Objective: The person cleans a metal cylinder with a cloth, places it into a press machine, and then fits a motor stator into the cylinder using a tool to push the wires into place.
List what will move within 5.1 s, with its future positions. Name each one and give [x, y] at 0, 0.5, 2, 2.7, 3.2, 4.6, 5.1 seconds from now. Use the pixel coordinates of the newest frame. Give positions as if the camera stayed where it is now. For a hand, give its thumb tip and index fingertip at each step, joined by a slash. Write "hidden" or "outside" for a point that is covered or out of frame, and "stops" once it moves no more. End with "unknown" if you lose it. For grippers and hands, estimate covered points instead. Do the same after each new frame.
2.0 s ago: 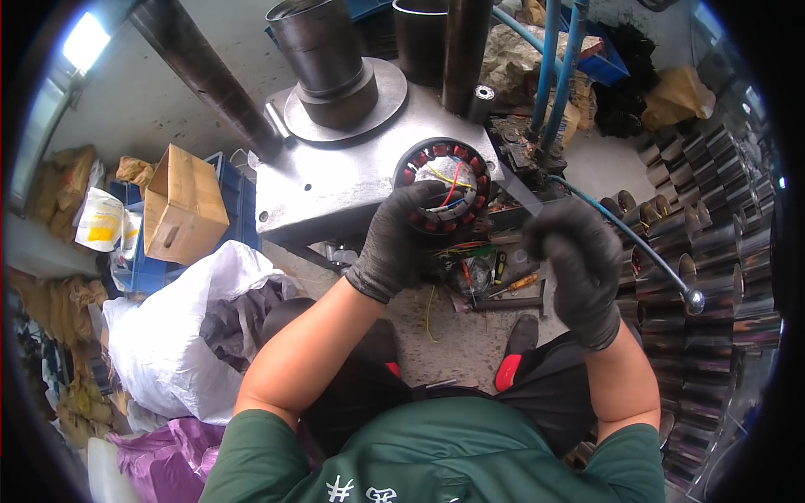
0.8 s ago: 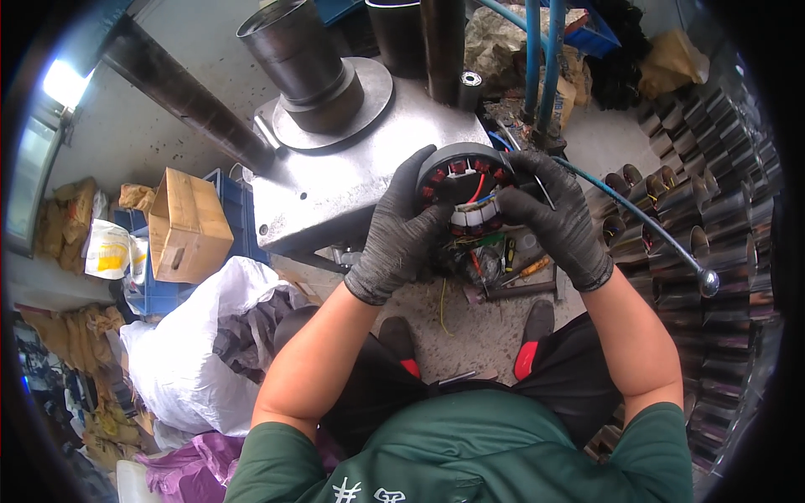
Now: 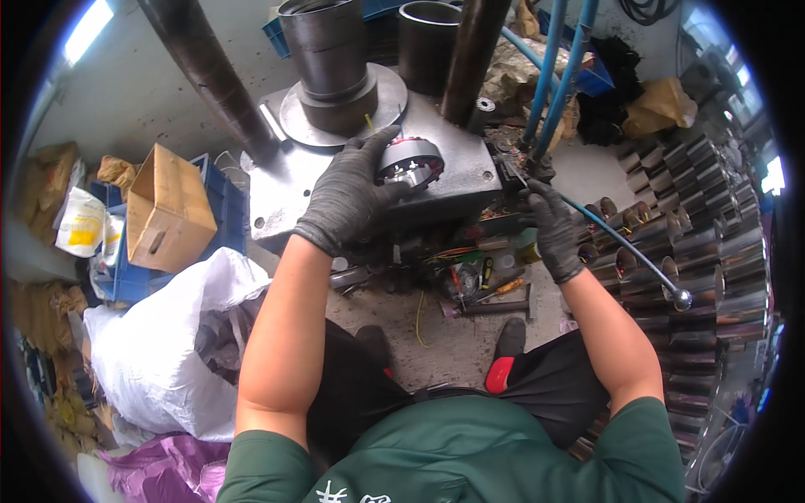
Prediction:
motor stator with colored wires: [410, 165] [411, 165] [430, 161] [435, 163] [423, 152] [423, 150] [414, 147]
thin flat metal blade: [521, 179] [483, 139] hidden hidden hidden hidden hidden
orange-handled screwdriver: [506, 289] [506, 289] [530, 280] [418, 203] [383, 161] [415, 154] [367, 159]
left hand: [399, 185]/[391, 130] [398, 186]/[387, 133] [432, 189]/[420, 125] [435, 195]/[422, 130] [428, 183]/[405, 121] [427, 180]/[401, 114] [425, 177]/[394, 116]
right hand: [532, 195]/[526, 184] [487, 168]/[490, 150] [522, 278]/[529, 282] [519, 188]/[498, 175] [488, 131]/[464, 138] [545, 109]/[495, 115] [488, 115]/[446, 129]

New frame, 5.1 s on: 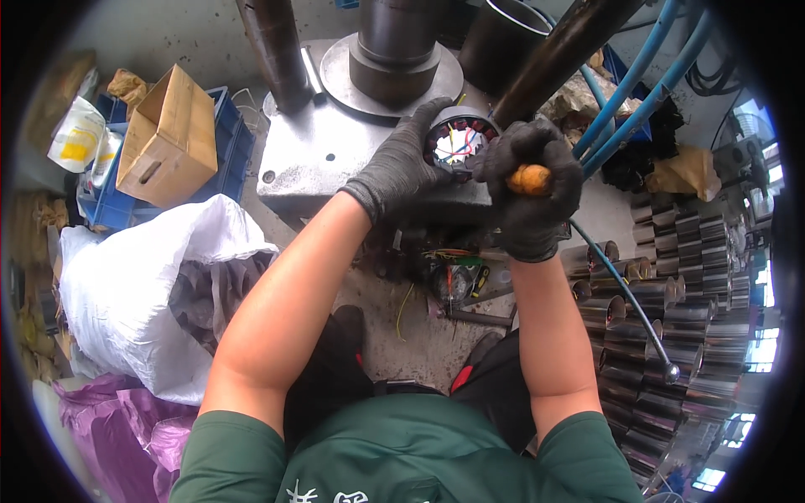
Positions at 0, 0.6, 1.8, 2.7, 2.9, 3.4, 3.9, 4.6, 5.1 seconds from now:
motor stator with colored wires: [462, 141] [467, 143] [463, 138] [469, 145] [461, 141] [482, 150] [481, 155] stops
orange-handled screwdriver: [518, 177] [509, 174] [502, 190] [548, 181] [490, 182] [544, 201] [562, 219] [562, 194] [564, 206]
left hand: [464, 176]/[449, 100] [470, 180]/[455, 105] [462, 174]/[446, 101] [478, 180]/[456, 105] [460, 179]/[450, 106] [476, 180]/[480, 109] [454, 172]/[469, 113] [478, 186]/[474, 109] [472, 190]/[470, 114]
right hand: [569, 144]/[520, 140] [575, 141]/[527, 132] [555, 143]/[513, 138] [620, 153]/[573, 132] [535, 154]/[500, 143] [585, 157]/[579, 137] [571, 226]/[568, 202] [582, 163]/[539, 165] [589, 173]/[567, 168]

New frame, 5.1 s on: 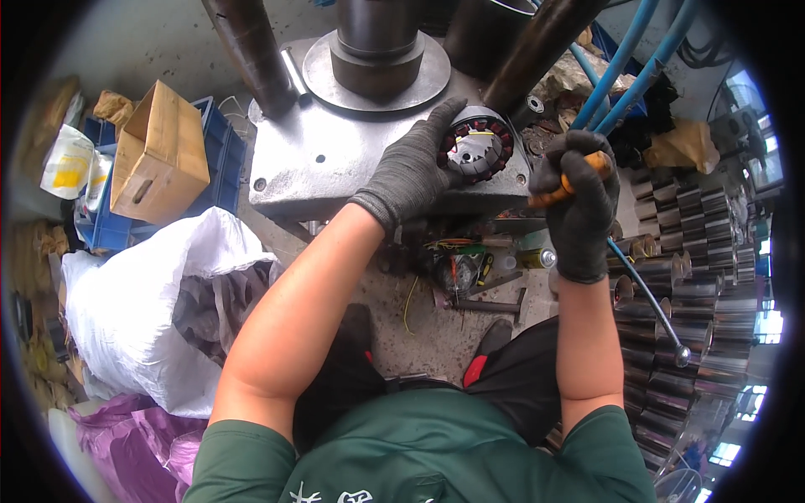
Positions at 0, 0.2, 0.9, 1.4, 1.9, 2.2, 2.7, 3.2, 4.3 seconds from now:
motor stator with colored wires: [477, 143] [476, 141] [526, 190] [576, 223] [565, 233] [560, 229] [576, 240] [548, 260] [551, 251]
orange-handled screwdriver: [561, 191] [519, 245] [459, 358] stops
left hand: [467, 178]/[458, 101] [469, 178]/[447, 97] [523, 234]/[518, 164] [532, 284]/[564, 262] [539, 286]/[573, 237] [547, 287]/[575, 243] [536, 291]/[572, 277] [534, 242]/[544, 198] [522, 263]/[554, 232]
right hand: [586, 152]/[562, 148] [513, 214]/[516, 220] [565, 216]/[502, 210] [630, 228]/[577, 181] [615, 226]/[572, 191] [616, 226]/[553, 191] [630, 227]/[569, 191] [604, 232]/[531, 205] [609, 230]/[543, 201]

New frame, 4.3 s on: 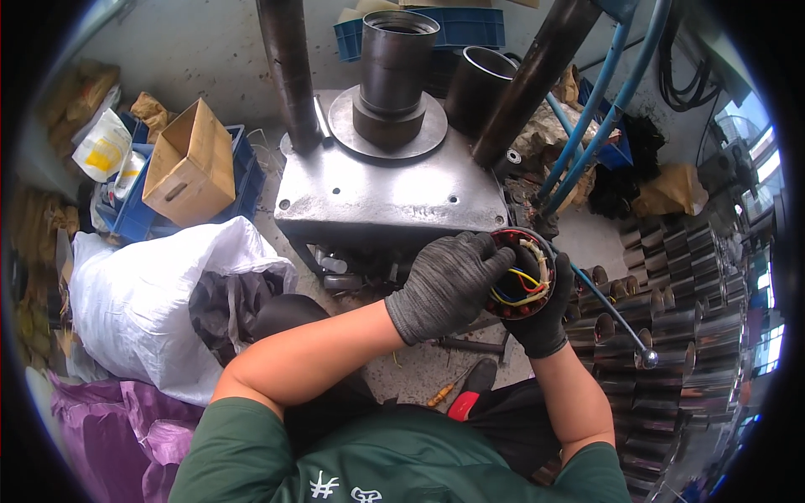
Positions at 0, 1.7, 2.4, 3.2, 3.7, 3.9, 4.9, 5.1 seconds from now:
motor stator with colored wires: [517, 273] [484, 66] [395, 15] [399, 13] [403, 14] [398, 10] [411, 12] [411, 12]
left hand: [492, 282]/[516, 254] [474, 120]/[469, 84] [390, 36]/[379, 28] [395, 38]/[376, 32] [398, 36]/[372, 31] [395, 39]/[366, 33] [378, 24]/[365, 5] [235, 228]/[252, 197]
right hand: [569, 255]/[513, 234] [540, 215]/[505, 209] [528, 232]/[506, 228] [530, 255]/[504, 254] [538, 271]/[511, 265] [537, 272]/[509, 262] [527, 311]/[517, 301] [525, 321]/[516, 307]

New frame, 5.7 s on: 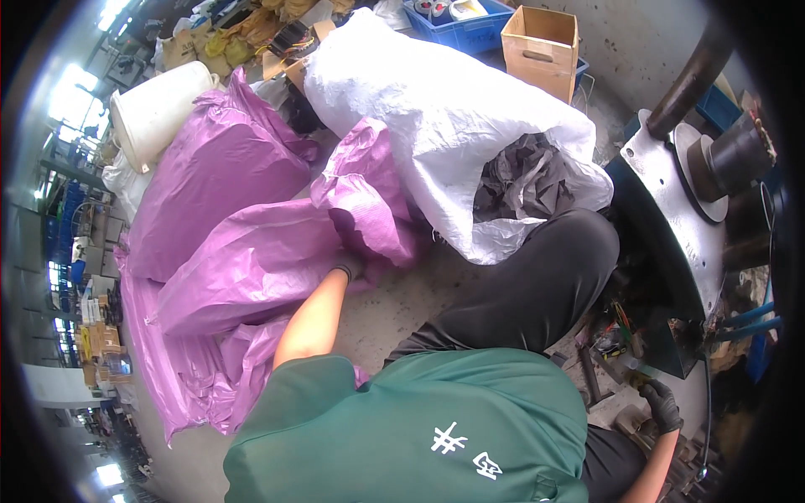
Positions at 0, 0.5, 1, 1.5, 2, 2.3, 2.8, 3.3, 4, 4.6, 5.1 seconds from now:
shiny steel cylinder sleeve: hidden hidden [363, 285] [751, 309] [677, 349] [659, 358] [655, 363] [648, 365] [607, 369] [571, 371] [571, 371]
pink patterned cloth wrapper: hidden hidden [365, 285] [716, 272] [659, 349] [648, 364] [653, 347] [654, 322] [587, 325] [653, 353] [616, 223]
purple woven sack: [287, 245] [291, 245] [268, 246] [308, 239] stops
left hand: [371, 272]/[362, 273] [366, 220]/[354, 218] [375, 267]/[364, 251] [702, 267]/[707, 247] [666, 332]/[672, 313] [615, 360]/[641, 353] [640, 339]/[657, 337] [641, 304]/[647, 305] [619, 312]/[619, 298] [671, 327]/[680, 302] [618, 212]/[618, 194]
right hand: [645, 389]/[643, 383] [668, 387]/[660, 395] [645, 395]/[650, 380] [706, 366]/[714, 328] [669, 371]/[668, 356] [661, 380]/[657, 366] [668, 383]/[662, 365] [663, 368]/[656, 347] [584, 342]/[587, 337] [675, 355]/[677, 334] [677, 335]/[687, 309]

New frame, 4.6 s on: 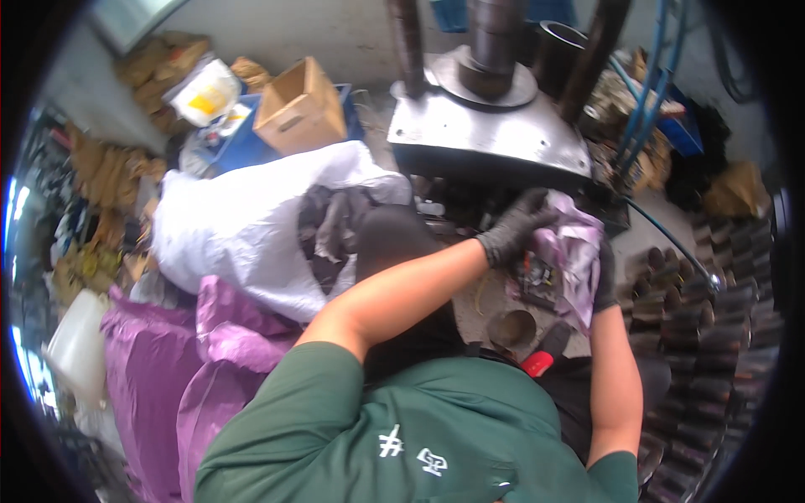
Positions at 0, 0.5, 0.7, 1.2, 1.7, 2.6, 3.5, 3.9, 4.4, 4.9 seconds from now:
shiny steel cylinder sleeve: [512, 331] [512, 331] [512, 331] [512, 331] [523, 322] [541, 306] [520, 7] outside outside outside
pink patterned cloth wrapper: [570, 254] [404, 209] [348, 211] hidden hidden hidden hidden hidden hidden hidden
white woven sack of rags: [274, 226] [274, 226] [283, 229] [280, 232] [253, 243] [290, 207] stops
blue lever with chrome ball knob: [672, 238] [672, 238] [672, 238] [672, 238] [672, 238] [672, 238] [675, 227] [684, 174] [679, 166] [684, 176]
left hand: [562, 222]/[557, 194] [395, 201]/[390, 185] [344, 222]/[339, 201] [389, 228]/[398, 214] [359, 234]/[354, 228] [410, 213]/[409, 179] [441, 50]/[427, 47] outside outside outside
right hand: [593, 235]/[580, 219] [565, 226]/[560, 195] [487, 188]/[486, 165] [399, 175]/[392, 167] [380, 173]/[372, 171] [524, 313]/[525, 304] [696, 246]/[709, 235] [708, 159]/[736, 152] [706, 159]/[727, 149] [707, 166]/[729, 155]

